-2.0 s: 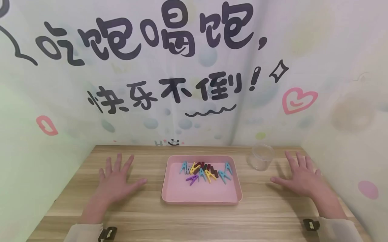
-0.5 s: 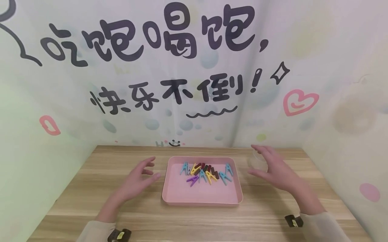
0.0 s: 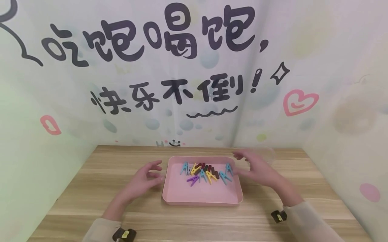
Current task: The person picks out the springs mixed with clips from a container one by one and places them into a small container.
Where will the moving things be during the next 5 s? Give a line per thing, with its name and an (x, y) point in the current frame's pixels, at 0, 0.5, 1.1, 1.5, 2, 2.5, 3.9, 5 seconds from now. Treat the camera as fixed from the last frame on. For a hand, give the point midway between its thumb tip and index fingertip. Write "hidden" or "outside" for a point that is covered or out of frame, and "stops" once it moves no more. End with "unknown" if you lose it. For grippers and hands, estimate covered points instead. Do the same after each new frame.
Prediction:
short brown spring: (217, 175) (217, 175) (217, 175) (217, 175) (217, 174) (217, 174) (231, 162) (261, 149)
left hand: (162, 169) (164, 174) stops
right hand: (232, 162) (221, 166) (215, 172) (214, 173) (215, 175) (215, 176) (230, 163) (259, 150)

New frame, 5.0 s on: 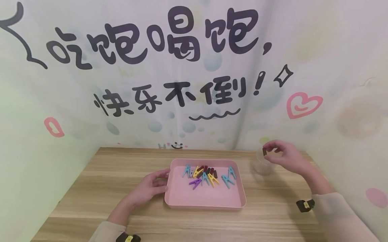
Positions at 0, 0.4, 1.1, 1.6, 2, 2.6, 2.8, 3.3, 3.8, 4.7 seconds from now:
short brown spring: (265, 152) (269, 150) (260, 173) stops
right hand: (263, 153) (267, 151) (265, 149) (261, 146) (254, 146) (240, 153) (236, 156) (225, 162) (218, 169) (214, 174)

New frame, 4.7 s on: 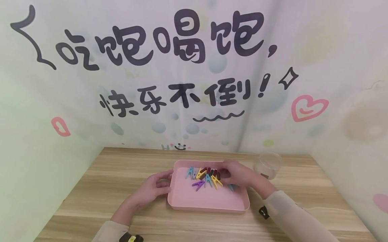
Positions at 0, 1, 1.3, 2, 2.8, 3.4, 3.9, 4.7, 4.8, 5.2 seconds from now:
short brown spring: (218, 175) (219, 175) (220, 175) (228, 171) (245, 163) (257, 158) (267, 154) (264, 172) stops
right hand: (217, 176) (219, 178) (220, 177) (228, 173) (244, 165) (255, 159) (265, 156) (270, 152) (269, 151) (261, 150)

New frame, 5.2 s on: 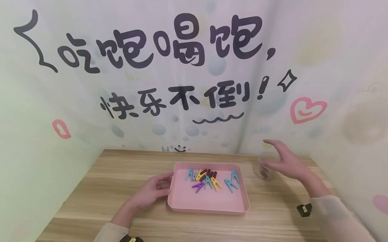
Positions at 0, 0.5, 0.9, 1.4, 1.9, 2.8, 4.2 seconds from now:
right hand: (261, 152) (246, 156) (235, 162) (226, 168) (218, 172) (214, 180) (221, 178)

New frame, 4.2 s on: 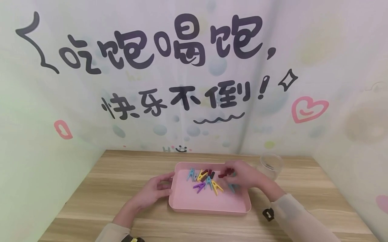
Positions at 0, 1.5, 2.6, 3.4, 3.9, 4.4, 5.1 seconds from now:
short red spring: (222, 175) (252, 159) (269, 156) hidden hidden hidden hidden
right hand: (222, 178) (251, 162) (268, 159) (265, 153) (255, 153) (239, 158) (223, 168)

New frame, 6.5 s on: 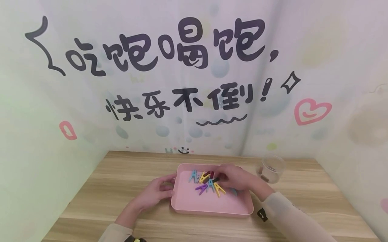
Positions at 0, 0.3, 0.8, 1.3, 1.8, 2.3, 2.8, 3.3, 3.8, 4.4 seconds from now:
short black spring: (216, 179) (216, 180) (217, 181) (221, 177) (229, 175) (237, 172) (248, 169) (261, 163) (271, 160) hidden
right hand: (214, 181) (214, 183) (217, 183) (222, 179) (229, 178) (238, 174) (249, 170) (262, 165) (272, 162) (272, 158)

